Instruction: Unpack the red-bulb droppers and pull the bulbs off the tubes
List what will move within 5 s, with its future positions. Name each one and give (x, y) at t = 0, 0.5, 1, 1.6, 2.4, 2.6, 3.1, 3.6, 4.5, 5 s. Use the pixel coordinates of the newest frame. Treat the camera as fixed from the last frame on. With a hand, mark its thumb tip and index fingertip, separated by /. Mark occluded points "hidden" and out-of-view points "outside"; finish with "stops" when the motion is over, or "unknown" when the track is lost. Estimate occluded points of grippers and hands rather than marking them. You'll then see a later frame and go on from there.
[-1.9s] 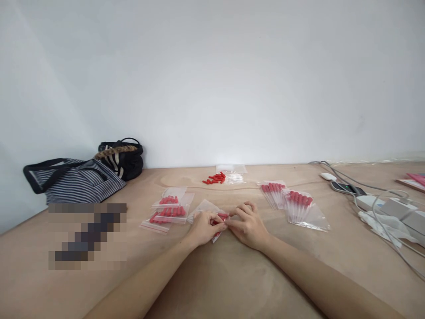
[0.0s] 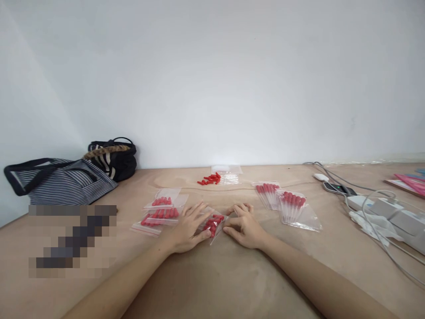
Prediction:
pair of red-bulb droppers: hidden hidden hidden (214, 229) (225, 227) (225, 228) (268, 199) (253, 207) stops
pair of red-bulb droppers: hidden hidden hidden hidden hidden hidden (214, 224) (214, 224) (218, 229) (232, 229)
left hand: (212, 231)/(216, 214) (213, 232)/(213, 213) (211, 231)/(213, 215) (203, 234)/(211, 221) (202, 234)/(210, 223) (202, 234)/(210, 223) (201, 233)/(208, 222) (202, 233)/(209, 222) (205, 231)/(213, 223) (206, 231)/(213, 224)
right hand: (225, 229)/(224, 230) (219, 239)/(217, 224) (219, 236)/(220, 228) (216, 237)/(218, 227) (224, 234)/(226, 228) (221, 236)/(219, 229) (264, 201)/(263, 203) (248, 207)/(252, 210) (219, 235)/(224, 226) (231, 235)/(236, 227)

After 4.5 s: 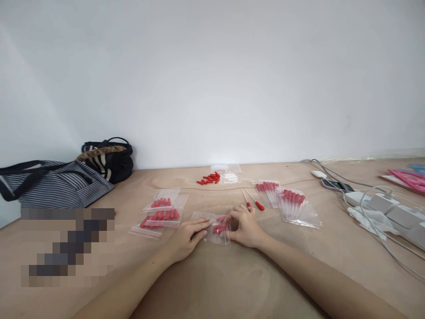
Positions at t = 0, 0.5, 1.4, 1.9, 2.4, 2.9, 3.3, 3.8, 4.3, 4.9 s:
clear zip bag: (211, 226) (212, 227) (209, 223) (210, 224) (213, 227) (212, 227) (214, 226) (212, 225) (214, 228) (215, 218)
pair of red-bulb droppers: (219, 229) (233, 228) (255, 213) hidden hidden hidden hidden (247, 208) stops
red-bulb dropper: (220, 220) (220, 220) (220, 220) (220, 220) (220, 220) (220, 217) (224, 220) (265, 201) (260, 202) hidden
left hand: (206, 231)/(213, 223) (207, 232)/(214, 224) (202, 230)/(207, 222) (204, 232)/(210, 224) (206, 235)/(213, 224) (207, 235)/(214, 224) (209, 236)/(215, 224) (206, 235)/(211, 223) (218, 244)/(223, 231) (218, 235)/(226, 231)
right hand: (220, 235)/(225, 226) (232, 235)/(237, 226) (254, 219)/(255, 218) (244, 203)/(245, 205) (227, 220)/(229, 224) (225, 224)/(221, 219) (226, 224)/(225, 219) (263, 204)/(264, 205) (257, 202)/(262, 207) (239, 226)/(229, 221)

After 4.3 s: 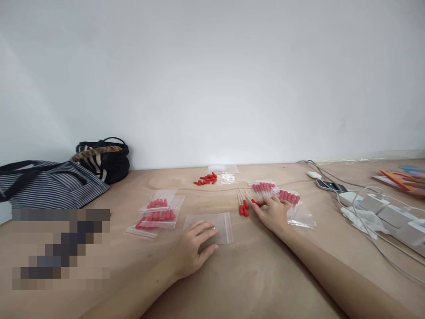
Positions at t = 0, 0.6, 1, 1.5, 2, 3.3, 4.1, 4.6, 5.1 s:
clear zip bag: (209, 229) (210, 219) (219, 212) (178, 193) (188, 196) stops
clear zip bag: (160, 200) (160, 200) (160, 200) (162, 198) (163, 196) (211, 222) stops
left hand: (213, 245)/(219, 232) (213, 236)/(222, 232) (207, 230)/(212, 231) (163, 201)/(167, 194) (150, 209)/(160, 205) (220, 225)/(223, 235) (224, 239)/(221, 242) (226, 243)/(219, 243) (220, 228)/(217, 236)
right hand: (253, 203)/(258, 208) (235, 227)/(225, 222) (230, 232)/(225, 226) (230, 233)/(229, 230) (230, 234)/(229, 231) (237, 230)/(229, 223) (232, 231)/(227, 234) (226, 234)/(226, 237) (228, 235)/(229, 241)

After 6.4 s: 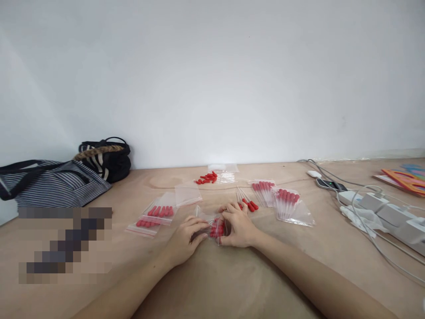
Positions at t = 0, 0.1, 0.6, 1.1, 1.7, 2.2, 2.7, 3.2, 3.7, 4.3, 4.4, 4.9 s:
pair of red-bulb droppers: (241, 206) (241, 206) (241, 206) (241, 206) (241, 206) (241, 206) (237, 209) (204, 192) stops
pair of red-bulb droppers: (218, 231) (220, 231) (223, 230) (242, 228) (253, 229) (253, 206) (253, 208) (256, 211) stops
bunch of three red-bulb droppers: hidden hidden hidden (214, 220) (214, 220) (214, 220) (214, 220) (214, 220) (214, 220) (213, 220) (213, 221) (219, 227)
left hand: (206, 233)/(213, 229) (207, 233)/(213, 229) (205, 231)/(212, 227) (202, 231)/(209, 227) (192, 231)/(199, 228) (192, 231)/(199, 227) (192, 231)/(200, 227) (192, 231)/(200, 227) (192, 232)/(200, 227) (192, 232)/(199, 230) stops
right hand: (218, 243)/(222, 228) (220, 241)/(223, 227) (220, 239)/(223, 227) (242, 234)/(245, 227) (250, 235)/(253, 234) (257, 203)/(260, 206) (251, 201)/(252, 203) (256, 203)/(255, 205) (221, 226)/(218, 225) (215, 229)/(216, 216) (214, 230)/(215, 219) (214, 237)/(218, 230)

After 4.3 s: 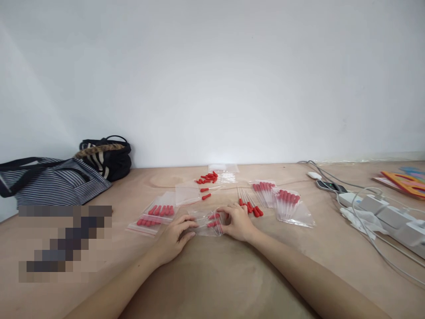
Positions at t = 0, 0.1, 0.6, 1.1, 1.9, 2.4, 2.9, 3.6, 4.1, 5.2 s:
clear zip bag: (206, 223) (206, 223) (207, 227) (207, 227) (204, 225) (203, 227) (168, 191) (170, 194) (170, 194) (174, 193)
pair of red-bulb droppers: (205, 193) (205, 193) (205, 193) (205, 193) (205, 193) (205, 193) (205, 193) hidden hidden (237, 209)
bunch of three red-bulb droppers: (214, 220) (215, 221) (221, 226) (228, 226) (271, 199) (267, 206) stops
left hand: (192, 232)/(199, 229) (192, 232)/(199, 230) (193, 232)/(199, 231) (192, 232)/(198, 229) (191, 224)/(186, 220) (190, 228)/(187, 221) (159, 192)/(155, 190) (216, 196)/(213, 185) unknown
right hand: (215, 229)/(216, 216) (214, 230)/(216, 219) (214, 236)/(218, 230) (224, 231)/(222, 229) (265, 198)/(264, 198) (260, 204)/(262, 205) (259, 204)/(260, 206) (260, 203)/(260, 207) (262, 203)/(261, 206) (262, 202)/(263, 208)

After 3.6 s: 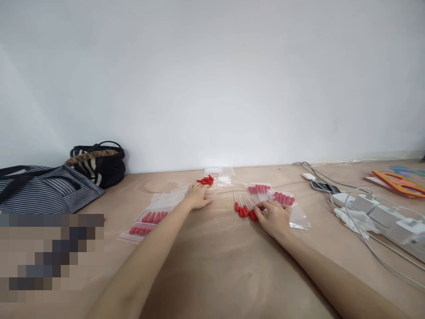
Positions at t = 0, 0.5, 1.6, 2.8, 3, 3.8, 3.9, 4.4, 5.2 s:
clear zip bag: (156, 214) (156, 214) (156, 214) (154, 216) (153, 213) (205, 236) (205, 236) (203, 238) (197, 236)
right hand: (257, 206)/(256, 211) (259, 207)/(258, 209) (259, 205)/(260, 212) (255, 208)/(255, 214) (254, 207)/(255, 214) (232, 236)/(226, 234) (228, 236)/(221, 233) (224, 230)/(220, 230) (222, 240)/(225, 245)

